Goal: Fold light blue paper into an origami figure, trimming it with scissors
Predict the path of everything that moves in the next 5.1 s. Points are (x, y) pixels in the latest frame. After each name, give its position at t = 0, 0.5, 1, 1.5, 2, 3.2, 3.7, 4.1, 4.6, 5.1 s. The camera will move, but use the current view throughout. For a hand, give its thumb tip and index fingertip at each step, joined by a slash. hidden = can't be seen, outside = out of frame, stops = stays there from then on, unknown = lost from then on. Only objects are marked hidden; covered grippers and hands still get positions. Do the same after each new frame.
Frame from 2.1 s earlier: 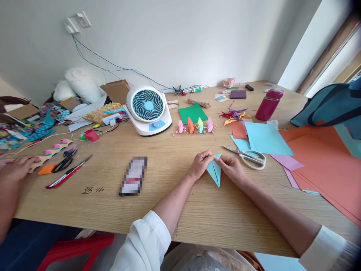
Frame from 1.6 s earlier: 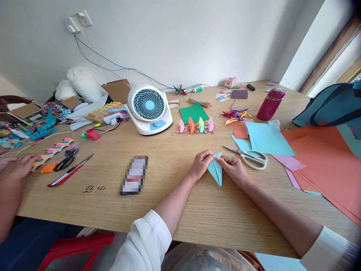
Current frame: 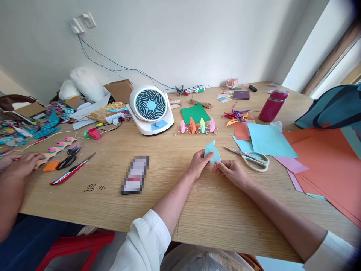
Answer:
light blue folded origami paper: (213, 153) (212, 151) (212, 148) (214, 148) (216, 148) (223, 151) (218, 151) (219, 155) (220, 160) (221, 167)
left hand: (216, 153)/(210, 158) (216, 155)/(209, 159) (219, 157)/(213, 162) (219, 157)/(214, 162) (219, 158)/(215, 162) (221, 157)/(221, 161) (219, 157)/(217, 162) (214, 158)/(213, 162) (209, 162)/(214, 156) (210, 165)/(216, 165)
right hand: (215, 162)/(214, 173) (215, 161)/(214, 171) (215, 161)/(215, 170) (213, 163)/(214, 172) (215, 163)/(217, 173) (226, 152)/(228, 155) (220, 156)/(220, 157) (224, 154)/(223, 145) (223, 157)/(223, 154) (225, 165)/(225, 164)

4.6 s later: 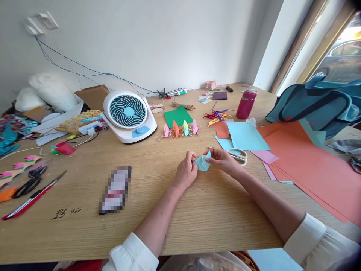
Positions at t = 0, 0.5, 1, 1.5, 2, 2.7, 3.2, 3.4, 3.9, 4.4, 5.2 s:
light blue folded origami paper: (203, 162) (205, 168) (211, 178) (211, 180) (209, 181) (210, 182) (209, 183) (210, 183) (210, 184) stops
left hand: (193, 165)/(197, 159) (195, 168)/(200, 167) (202, 175)/(204, 175) (204, 179)/(206, 177) (207, 189)/(206, 181) (206, 189)/(210, 179) (206, 188)/(209, 181) (207, 190)/(209, 183) (208, 191)/(209, 186) (210, 192)/(210, 184) (211, 196)/(209, 187)
right hand: (205, 159)/(205, 155) (208, 166)/(208, 165) (216, 177)/(214, 176) (216, 176)/(214, 177) (216, 179)/(212, 177) (217, 181)/(210, 178) (218, 181)/(215, 181) (217, 182)/(214, 182) (217, 182)/(214, 183) stops

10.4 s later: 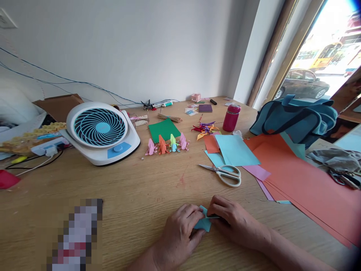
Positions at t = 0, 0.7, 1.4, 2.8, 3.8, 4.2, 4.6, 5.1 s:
left hand: (202, 232)/(208, 221) (202, 230)/(207, 221) (205, 228)/(208, 218) (204, 218)/(206, 224) (203, 217)/(204, 221) (204, 218)/(204, 221) (203, 219)/(203, 221) (201, 221)/(210, 221)
right hand: (213, 218)/(209, 222) (215, 216)/(210, 220) (221, 225)/(214, 224) (219, 221)/(218, 225) (218, 215)/(220, 219) stops

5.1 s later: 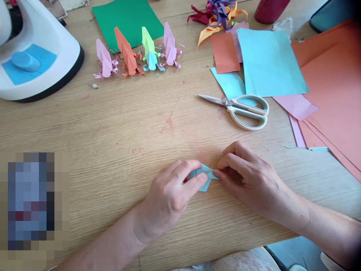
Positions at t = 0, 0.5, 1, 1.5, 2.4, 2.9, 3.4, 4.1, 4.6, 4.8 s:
left hand: (196, 180)/(208, 177) (198, 188)/(212, 175) (198, 192)/(211, 178) (187, 198)/(200, 183) (191, 197)/(203, 181) (195, 194)/(212, 179) (205, 187)/(215, 174) (205, 180)/(209, 177) (202, 173)/(201, 175) (199, 172)/(200, 173)
right hand: (220, 169)/(223, 174) (221, 169)/(221, 174) (226, 190)/(211, 179) (229, 191)/(213, 176) (228, 192)/(214, 176) (230, 189)/(215, 177) (234, 185)/(219, 179) (225, 182)/(216, 179) (218, 177)/(213, 176) (213, 172)/(209, 173)

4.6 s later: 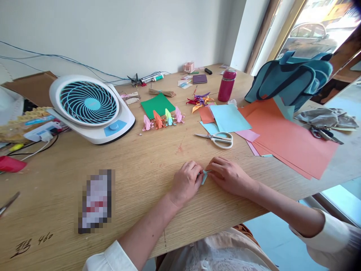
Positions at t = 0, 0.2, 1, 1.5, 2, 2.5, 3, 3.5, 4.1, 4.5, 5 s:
light blue folded origami paper: (204, 177) (202, 174) (191, 166) (193, 170) (190, 162) (189, 166) (186, 164) (191, 164) (193, 161) (195, 165) (196, 166)
left hand: (202, 174)/(202, 175) (199, 170)/(200, 172) (189, 163)/(190, 166) (190, 167)/(194, 167) (187, 162)/(187, 165) (189, 164)/(190, 164) (188, 161)/(188, 163) (187, 159)/(186, 156) (189, 161)/(185, 160) (187, 161)/(184, 156) (184, 161)/(181, 165)
right hand: (210, 172)/(208, 174) (206, 168)/(205, 170) (190, 161)/(192, 161) (192, 161)/(195, 166) (192, 161)/(191, 159) (193, 166)/(191, 165) (189, 167)/(190, 165) (193, 155)/(193, 158) (193, 157)/(193, 161) (192, 161)/(194, 166) (190, 164)/(188, 163)

